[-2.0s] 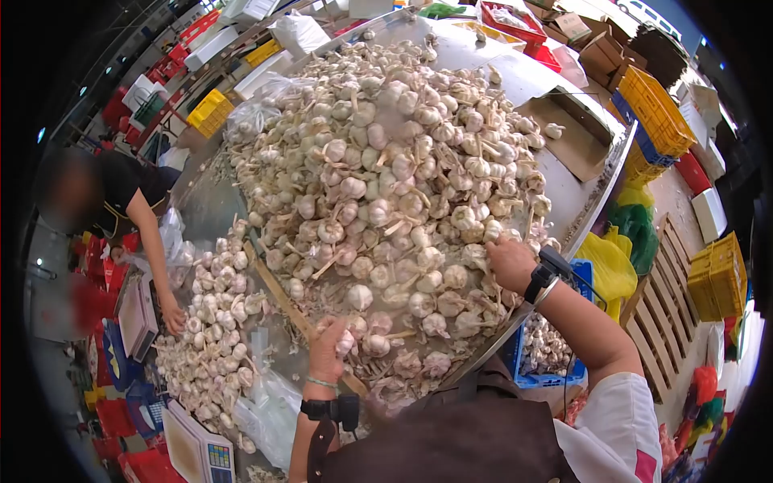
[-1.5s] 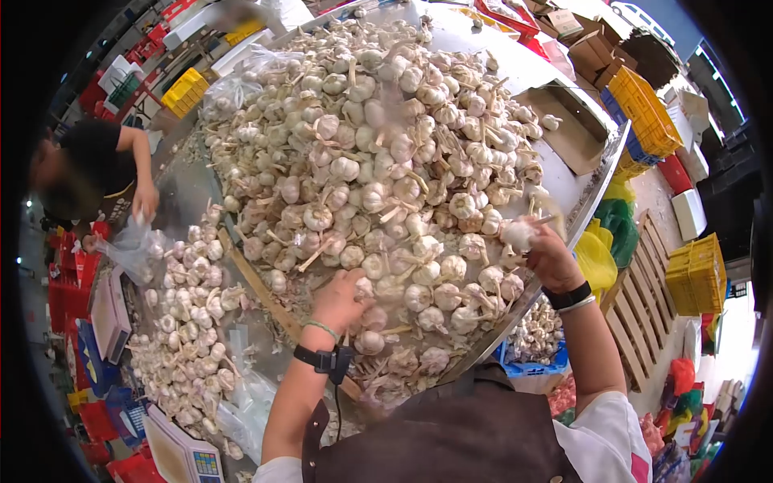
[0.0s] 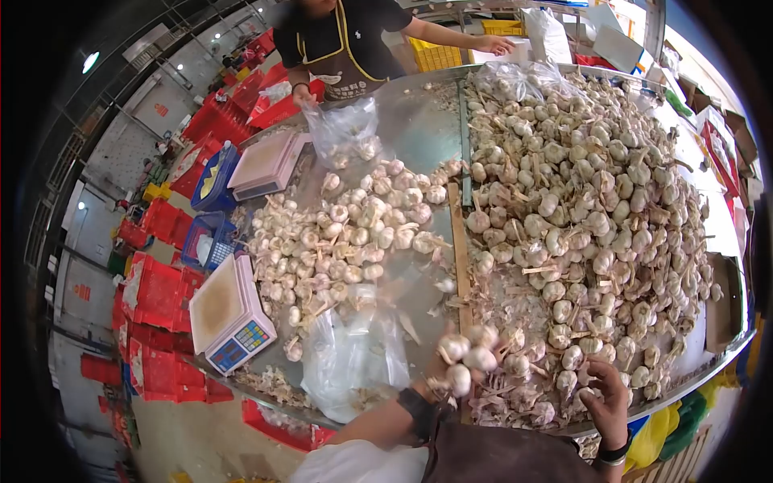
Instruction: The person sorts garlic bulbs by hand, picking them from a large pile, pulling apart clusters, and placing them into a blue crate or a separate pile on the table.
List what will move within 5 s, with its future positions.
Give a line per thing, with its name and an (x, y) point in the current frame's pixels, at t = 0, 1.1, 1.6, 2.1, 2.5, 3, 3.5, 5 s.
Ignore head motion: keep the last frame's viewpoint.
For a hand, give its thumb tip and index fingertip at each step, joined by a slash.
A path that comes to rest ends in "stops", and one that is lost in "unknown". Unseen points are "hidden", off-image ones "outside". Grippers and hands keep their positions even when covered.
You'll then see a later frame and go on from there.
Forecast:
handful of garlic bulbs: hidden hidden (567, 359) (565, 381) (564, 401) (499, 315) hidden hidden
white garlic bulb: hidden hidden (664, 359) (653, 369) (639, 380) hidden hidden hidden
white garlic bulb: hidden hidden hidden hidden hidden (603, 345) (616, 341) (641, 383)
left hand: (439, 343)/(483, 328) (573, 367)/(582, 357) (572, 356)/(579, 346) (561, 405)/(577, 393) (584, 375)/(583, 398) (467, 281)/(519, 299) (542, 351)/(543, 333) (546, 315)/(543, 298)
right hand: (578, 397)/(589, 368) (601, 357)/(606, 341) (664, 347)/(659, 343) (627, 355)/(636, 343) (630, 400)/(641, 360) (603, 354)/(613, 337) (616, 349)/(620, 335) (662, 384)/(645, 364)

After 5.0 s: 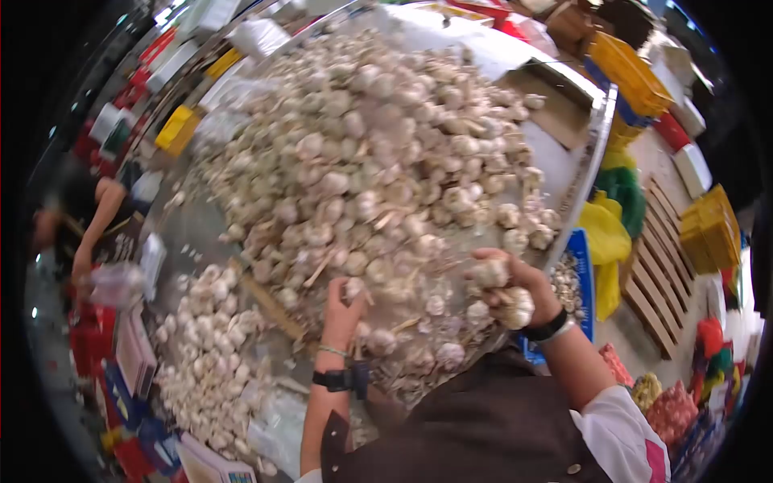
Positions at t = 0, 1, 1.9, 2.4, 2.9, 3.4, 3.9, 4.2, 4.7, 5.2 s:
handful of garlic bulbs: (353, 290) (227, 360) hidden hidden hidden hidden hidden hidden hidden hidden
handful of garlic bulbs: hidden hidden (363, 353) (378, 368) (396, 385) (264, 368) hidden hidden hidden hidden
left hand: (362, 293)/(350, 281) (211, 359)/(215, 340) (370, 347)/(373, 338) (422, 373)/(426, 355) (377, 358)/(423, 361) (244, 360)/(260, 335) (250, 358)/(214, 357) (223, 335)/(198, 338) (205, 317)/(194, 312) (439, 293)/(426, 254)
right hand: (515, 252)/(477, 253) (434, 332)/(429, 314) (509, 251)/(494, 231) (478, 297)/(473, 282) (413, 386)/(392, 359) (440, 357)/(418, 318) (462, 335)/(462, 311) (460, 329)/(463, 307) (456, 329)/(462, 318) (473, 314)/(468, 293)

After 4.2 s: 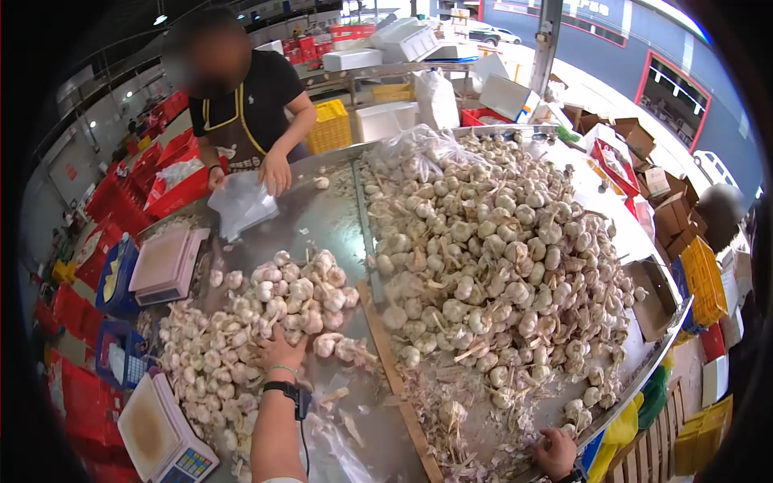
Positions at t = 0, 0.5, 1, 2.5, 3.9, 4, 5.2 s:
left hand: (308, 340)/(272, 322) (296, 310)/(287, 297) (536, 412)/(543, 380) (550, 439)/(550, 397) (548, 405)/(558, 394) (550, 405)/(560, 395) (546, 382)/(541, 366)
right hand: (536, 445)/(546, 430) (539, 443)/(546, 436) (566, 434)/(567, 419) (601, 327)/(611, 299) (571, 414)/(570, 403) (575, 412)/(574, 401) (580, 385)/(579, 374)

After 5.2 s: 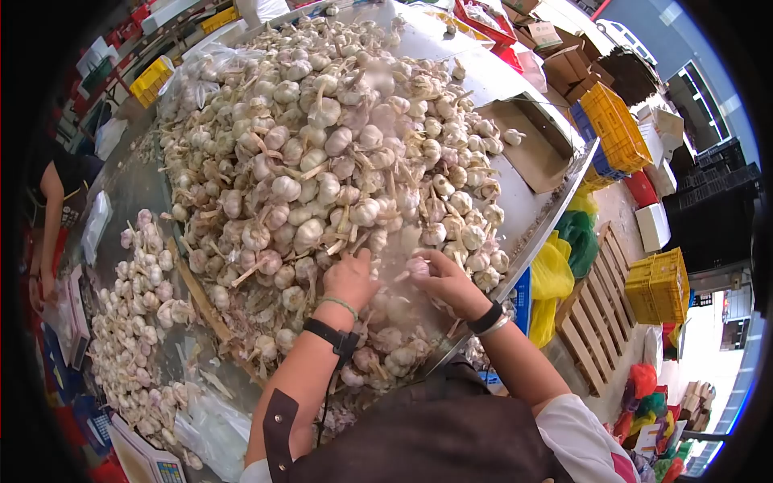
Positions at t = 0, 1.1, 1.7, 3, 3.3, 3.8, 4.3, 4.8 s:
white garlic bulb: hidden hidden hidden (449, 178) (533, 256) hidden hidden hidden
handful of white garlic bulbs: hidden hidden hidden (363, 333) (352, 330) (306, 330) (346, 373) (391, 366)
left hand: (376, 278)/(363, 259) (302, 364)/(348, 355) (244, 309)/(243, 299) (371, 345)/(366, 323) (362, 336)/(352, 315) (292, 338)/(298, 311) (357, 372)/(356, 357) (377, 373)/(383, 351)
right hand: (412, 278)/(416, 260) (415, 325)/(413, 302) (395, 313)/(401, 285) (448, 191)/(454, 184) (534, 268)/(526, 258) (548, 313)/(558, 302) (410, 358)/(405, 341) (501, 362)/(479, 356)

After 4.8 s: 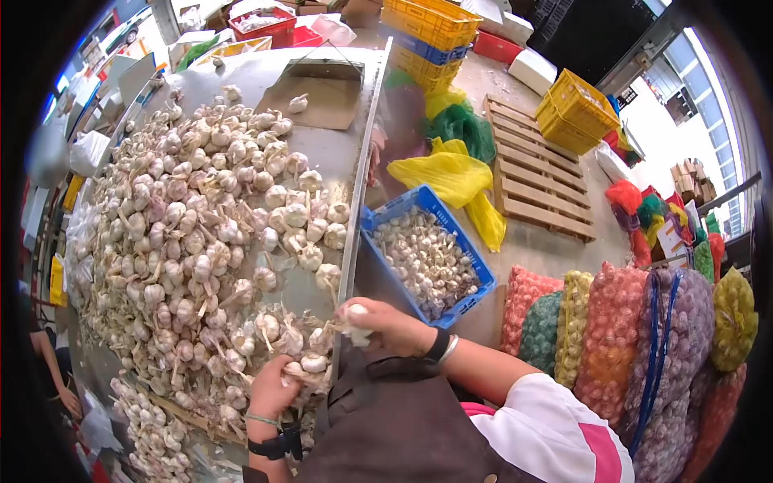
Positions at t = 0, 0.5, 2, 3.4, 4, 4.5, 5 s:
handful of white garlic bulbs: (307, 367) (267, 409) (209, 458) hidden hidden hidden hidden
garlic bulb with stem: (355, 318) (307, 343) hidden hidden hidden hidden hidden
handful of pinkish garlic bulbs: hidden hidden hidden (250, 421) (231, 424) hidden hidden
white garlic bulb: hidden hidden hidden hidden hidden (259, 332) (233, 328)
left hand: (298, 380)/(291, 359) (236, 393)/(254, 376) (184, 455)/(191, 439) (225, 413)/(236, 399) (200, 430)/(212, 404) (223, 409)/(211, 396) (180, 431)/(179, 423)
right hand: (354, 307)/(337, 314) (312, 320)/(294, 322) (316, 371)/(302, 361) (270, 325)/(269, 341) (247, 394)/(223, 367) (266, 338)/(256, 323) (215, 325)/(221, 329)

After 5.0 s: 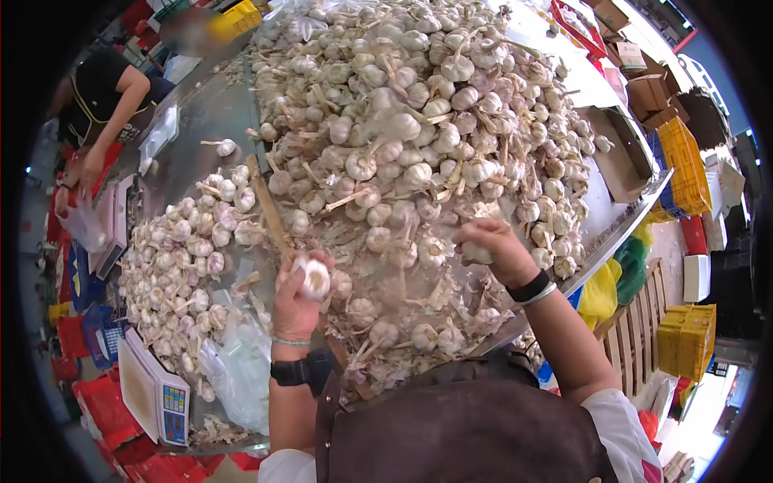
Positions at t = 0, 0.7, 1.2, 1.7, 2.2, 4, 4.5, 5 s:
large white garlic bulb: (313, 279) (347, 346) (374, 390) (197, 286) hidden hidden hidden hidden
white garlic bulb: (476, 251) (446, 247) (366, 377) hidden hidden hidden hidden hidden
left hand: (301, 265)/(305, 256) (385, 347)/(385, 323) (343, 349)/(398, 357) (180, 303)/(179, 292) (202, 333)/(174, 332) unknown
right hand: (466, 231)/(456, 235) (446, 255)/(440, 242) (387, 403)/(356, 352) (455, 347)/(453, 311) (462, 332)/(465, 322) unknown

